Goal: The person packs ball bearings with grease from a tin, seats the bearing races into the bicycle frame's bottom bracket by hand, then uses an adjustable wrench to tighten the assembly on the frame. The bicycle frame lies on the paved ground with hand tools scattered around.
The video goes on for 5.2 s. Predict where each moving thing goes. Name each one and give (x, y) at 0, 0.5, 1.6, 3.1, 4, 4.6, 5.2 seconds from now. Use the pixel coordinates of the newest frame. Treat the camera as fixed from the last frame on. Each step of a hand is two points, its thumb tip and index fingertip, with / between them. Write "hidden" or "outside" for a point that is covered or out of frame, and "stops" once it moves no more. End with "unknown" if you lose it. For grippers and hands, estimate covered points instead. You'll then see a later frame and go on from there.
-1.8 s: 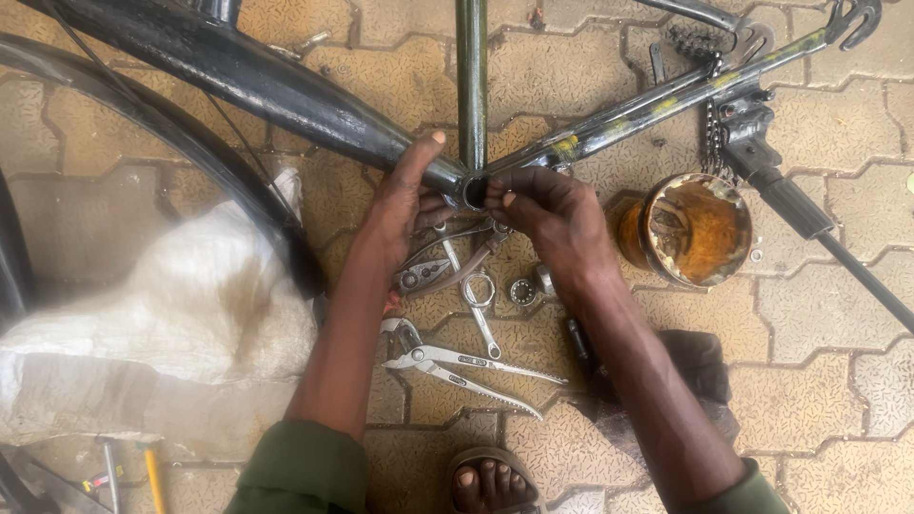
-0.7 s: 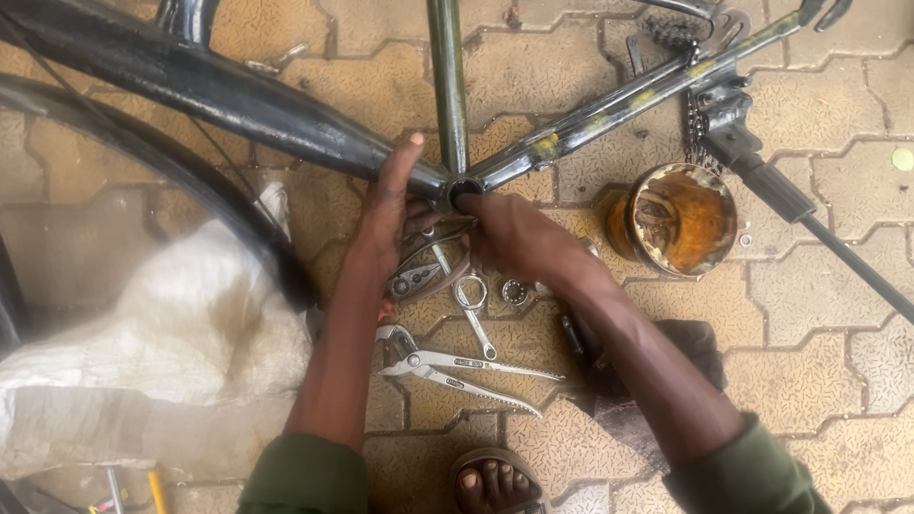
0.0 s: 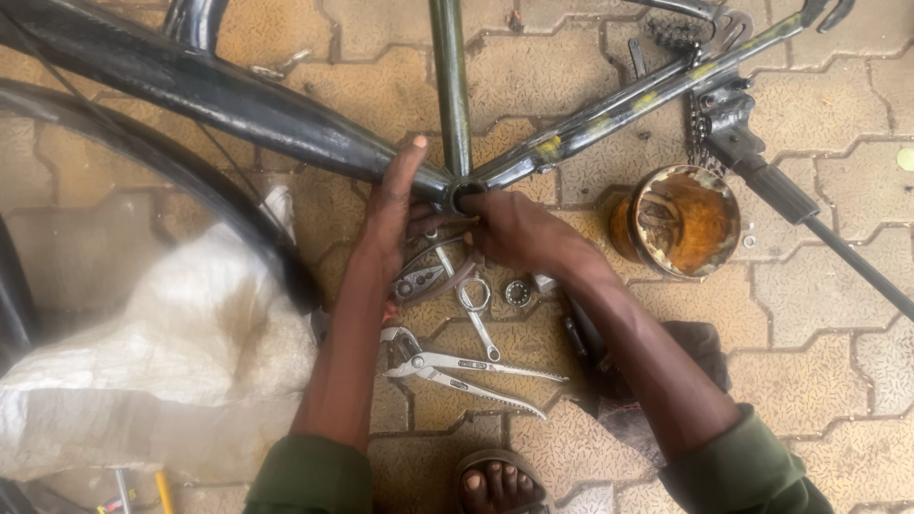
right hand: (472, 233)/(462, 231) (460, 231)/(460, 231) (475, 230)/(467, 225) (497, 190)/(481, 183) (499, 213)/(465, 203) (493, 197)/(480, 199) (496, 205)/(471, 201)

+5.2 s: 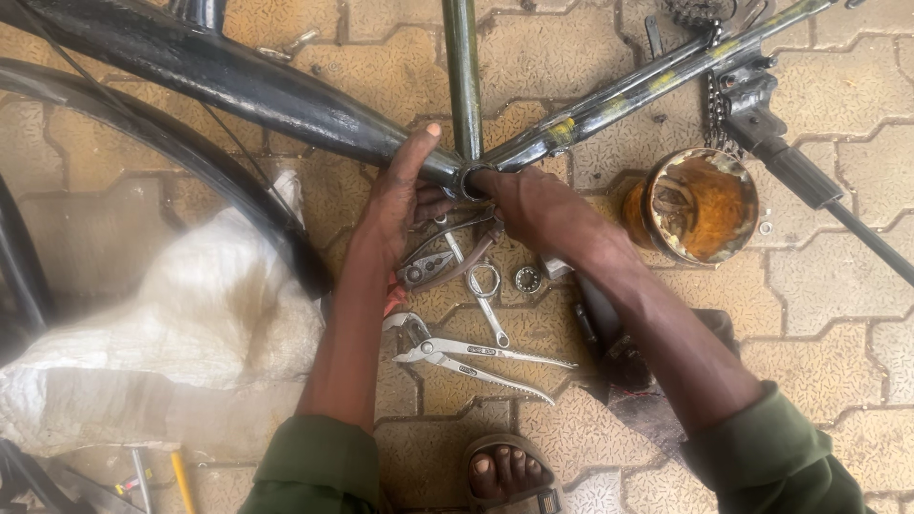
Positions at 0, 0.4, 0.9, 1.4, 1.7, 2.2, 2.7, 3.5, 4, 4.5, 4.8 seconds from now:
right hand: (506, 190)/(480, 187) (503, 190)/(480, 188) (505, 192)/(480, 184) (504, 185)/(485, 187) (508, 194)/(482, 186) (497, 215)/(479, 201) (485, 210)/(474, 208) (522, 195)/(507, 185) (521, 193)/(505, 169) (490, 235)/(481, 221) (493, 224)/(476, 192)

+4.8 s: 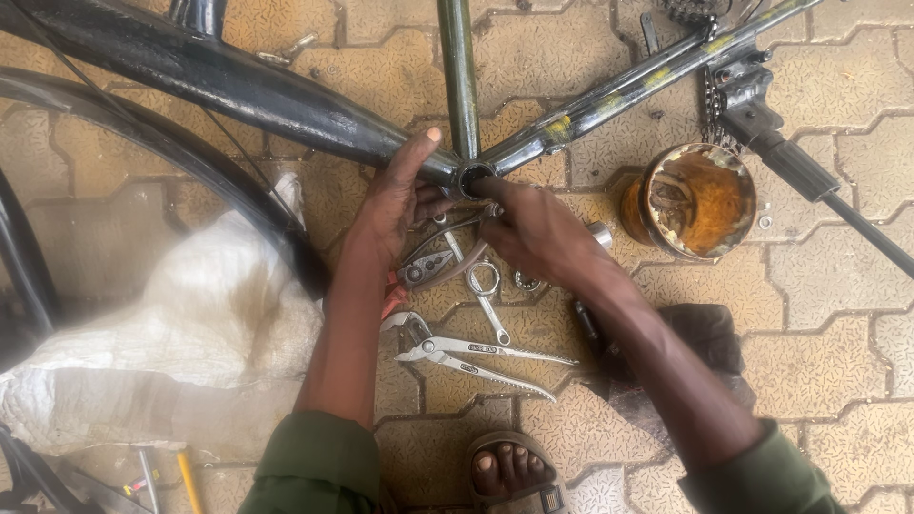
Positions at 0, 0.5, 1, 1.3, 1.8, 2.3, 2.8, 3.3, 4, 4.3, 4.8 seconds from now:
right hand: (492, 223)/(476, 192) (485, 228)/(476, 206) (487, 228)/(473, 203) (484, 225)/(473, 201) (485, 224)/(476, 202) (488, 221)/(478, 209) (512, 194)/(494, 177) (504, 209)/(485, 203) (497, 212)/(480, 197) (498, 211)/(482, 192) (498, 201)/(484, 186)

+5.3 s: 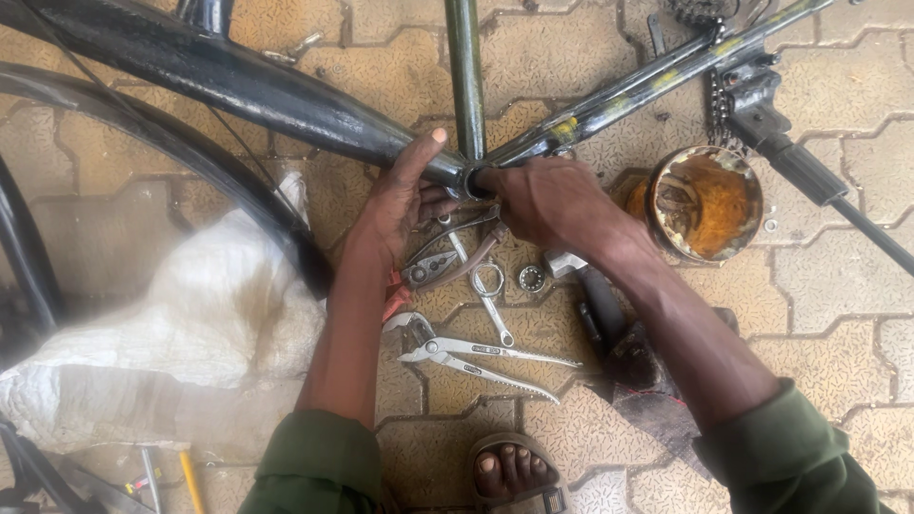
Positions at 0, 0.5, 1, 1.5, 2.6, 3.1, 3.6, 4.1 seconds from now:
left hand: (440, 136)/(434, 142) (439, 136)/(439, 140) (440, 139)/(432, 140) (442, 136)/(449, 144) (441, 138)/(438, 140) (441, 136)/(442, 142) (440, 134)/(446, 143) (449, 119)/(449, 144)
right hand: (511, 191)/(490, 189) (512, 186)/(495, 188) (517, 191)/(496, 186) (513, 200)/(495, 192) (506, 204)/(494, 191) (504, 206)/(489, 190) (586, 206)/(560, 179) (536, 249)/(519, 231)

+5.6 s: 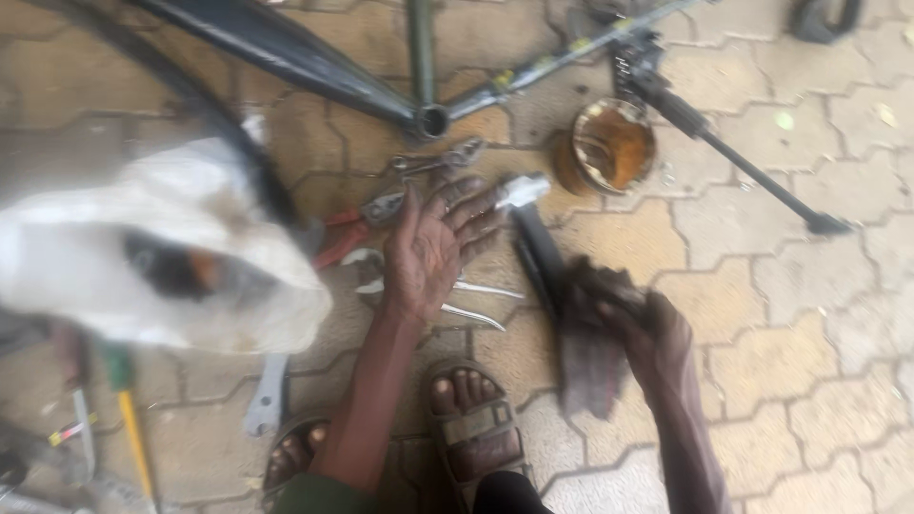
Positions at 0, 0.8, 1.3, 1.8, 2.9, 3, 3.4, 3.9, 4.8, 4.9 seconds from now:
dark cloth rag: (596, 337) (576, 317) (592, 288) (590, 250) (709, 278) stops
dark steel axle spindle: (536, 274) (536, 274) (536, 274) (536, 274) (536, 274) (536, 272) (536, 264) (539, 253) (506, 209) (504, 211)
left hand: (405, 187)/(476, 179) (552, 302)/(543, 269) (523, 213)/(516, 226) (571, 277)/(595, 256) (386, 192)/(394, 193) (390, 194)/(399, 200) (402, 197)/(405, 202) (469, 215)/(492, 238) (480, 231)/(500, 262) (477, 229)/(498, 253)
right hand: (609, 300)/(627, 309) (611, 333)/(611, 329) (672, 296)/(660, 277) (636, 274)/(631, 247) (499, 226)/(473, 204) (505, 226)/(499, 215) (539, 270)/(550, 265) (561, 245)/(547, 220) (523, 214)/(515, 187) (518, 214)/(511, 185)

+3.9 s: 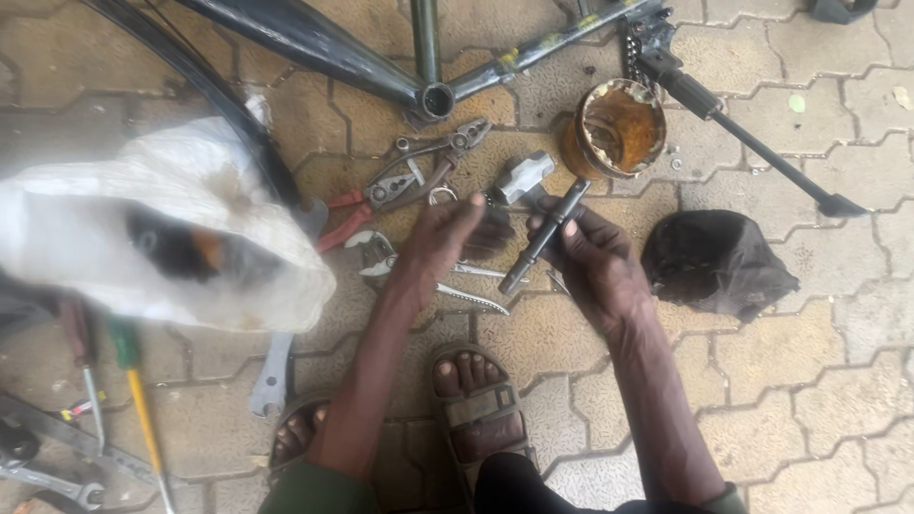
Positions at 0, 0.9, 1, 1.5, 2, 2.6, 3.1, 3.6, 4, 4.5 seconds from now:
dark steel axle spindle: (544, 236) (510, 191) (508, 193) (522, 182) (510, 185) (481, 193) (487, 210) (525, 156) (475, 129) (453, 117)
left hand: (474, 198)/(496, 223) (485, 215)/(505, 246) (481, 212)/(503, 237) (444, 194)/(504, 219) (475, 211)/(497, 247) (484, 167)/(484, 163) (456, 178)/(466, 174) (343, 120)/(356, 139) (388, 108)/(406, 132) (389, 108)/(406, 143)
right hand: (566, 229)/(552, 204) (528, 198)/(520, 170) (523, 197)/(516, 168) (532, 184)/(527, 160) (524, 184)/(521, 163) (488, 207)/(501, 194) (507, 210)/(485, 204) (558, 172)/(564, 160) (508, 147)/(507, 143) (474, 133)/(474, 128)

